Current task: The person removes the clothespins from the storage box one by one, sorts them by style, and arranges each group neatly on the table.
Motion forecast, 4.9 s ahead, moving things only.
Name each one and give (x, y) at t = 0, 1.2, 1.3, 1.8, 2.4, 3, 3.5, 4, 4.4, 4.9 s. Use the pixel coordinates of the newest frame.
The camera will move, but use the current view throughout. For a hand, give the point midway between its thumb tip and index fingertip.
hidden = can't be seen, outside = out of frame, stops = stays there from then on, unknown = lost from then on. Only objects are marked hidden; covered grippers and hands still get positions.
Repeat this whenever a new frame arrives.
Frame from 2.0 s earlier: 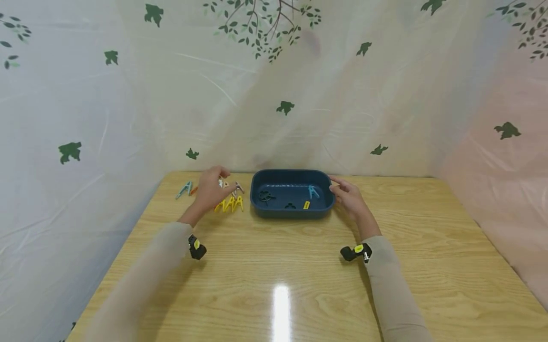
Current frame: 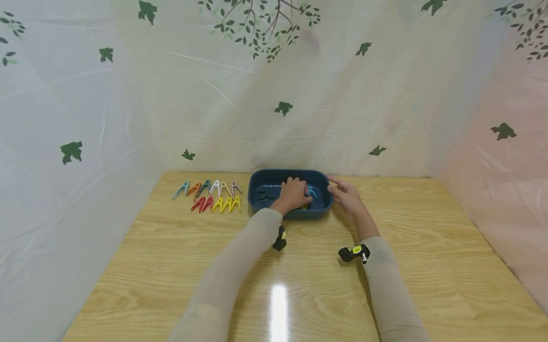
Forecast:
light blue clothespin: (312, 192) (312, 191) (312, 191) (312, 190) (310, 191) (307, 188) (302, 184) (279, 176) (253, 178) (217, 183)
left hand: (309, 197) (307, 197) (307, 198) (308, 198) (305, 195) (300, 192) (294, 188) (270, 183) (245, 185) (207, 190)

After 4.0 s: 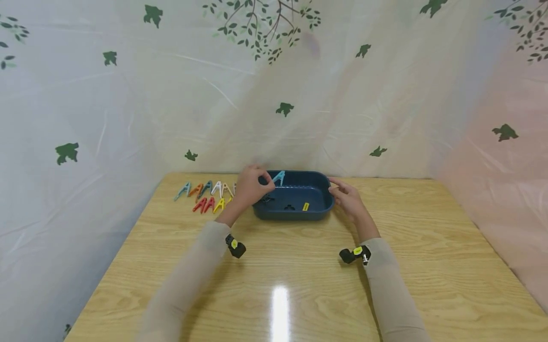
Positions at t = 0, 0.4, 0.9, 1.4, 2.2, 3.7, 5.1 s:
light blue clothespin: (280, 177) (254, 178) (218, 183) (190, 192) (190, 200) stops
left hand: (271, 183) (247, 185) (208, 190) (184, 199) (182, 206) (187, 211) (260, 179)

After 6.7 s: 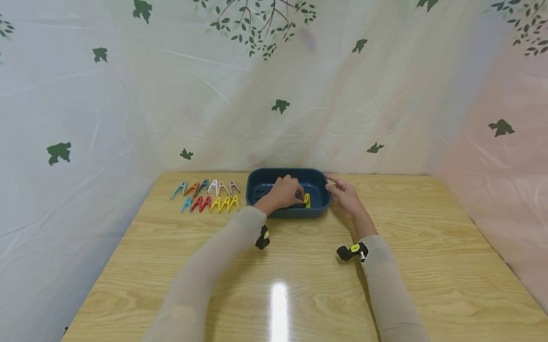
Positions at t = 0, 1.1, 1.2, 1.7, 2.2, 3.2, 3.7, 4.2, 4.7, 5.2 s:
yellow clothespin: (307, 200) (316, 200) (315, 198) (312, 197) (312, 197) (295, 187) (252, 176) (213, 182) (184, 189) (177, 197)
left hand: (304, 202) (312, 203) (310, 202) (303, 198) (301, 195) (284, 187) (242, 180) (204, 187) (176, 195) (169, 203)

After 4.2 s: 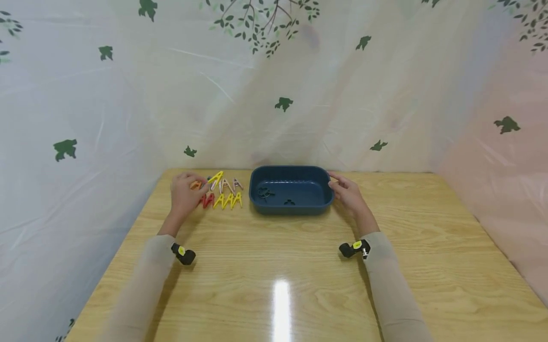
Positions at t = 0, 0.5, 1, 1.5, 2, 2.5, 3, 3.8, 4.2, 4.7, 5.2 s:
yellow clothespin: (217, 179) (188, 186) (182, 193) (182, 199) stops
left hand: (208, 184) (180, 192) (173, 199) (173, 205) (175, 209) (175, 204) (201, 186) (268, 185) (276, 192) stops

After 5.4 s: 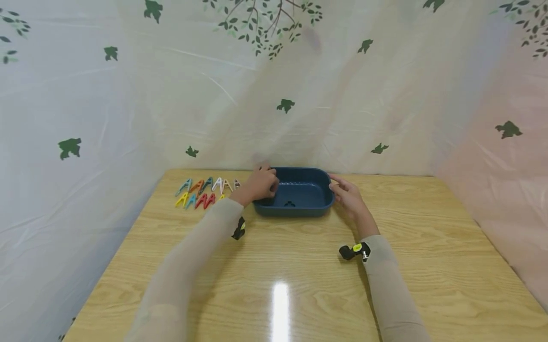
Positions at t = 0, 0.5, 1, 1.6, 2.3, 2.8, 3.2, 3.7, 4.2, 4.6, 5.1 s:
dark green clip: (271, 189) (266, 185) (261, 180) (240, 183) (233, 202) (237, 208) (238, 211) stops
left hand: (274, 193) (270, 191) (266, 184) (237, 178) (230, 197) (236, 202) (236, 206) (231, 212) (227, 219) stops

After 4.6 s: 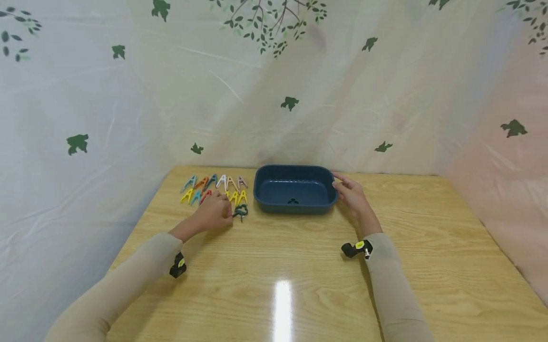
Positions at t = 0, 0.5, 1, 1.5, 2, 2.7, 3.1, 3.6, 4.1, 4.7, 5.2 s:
left hand: (230, 218) (230, 220) (231, 217) (243, 196) (276, 186) (293, 199) (294, 194) (291, 195) (288, 193) (285, 190) (280, 189)

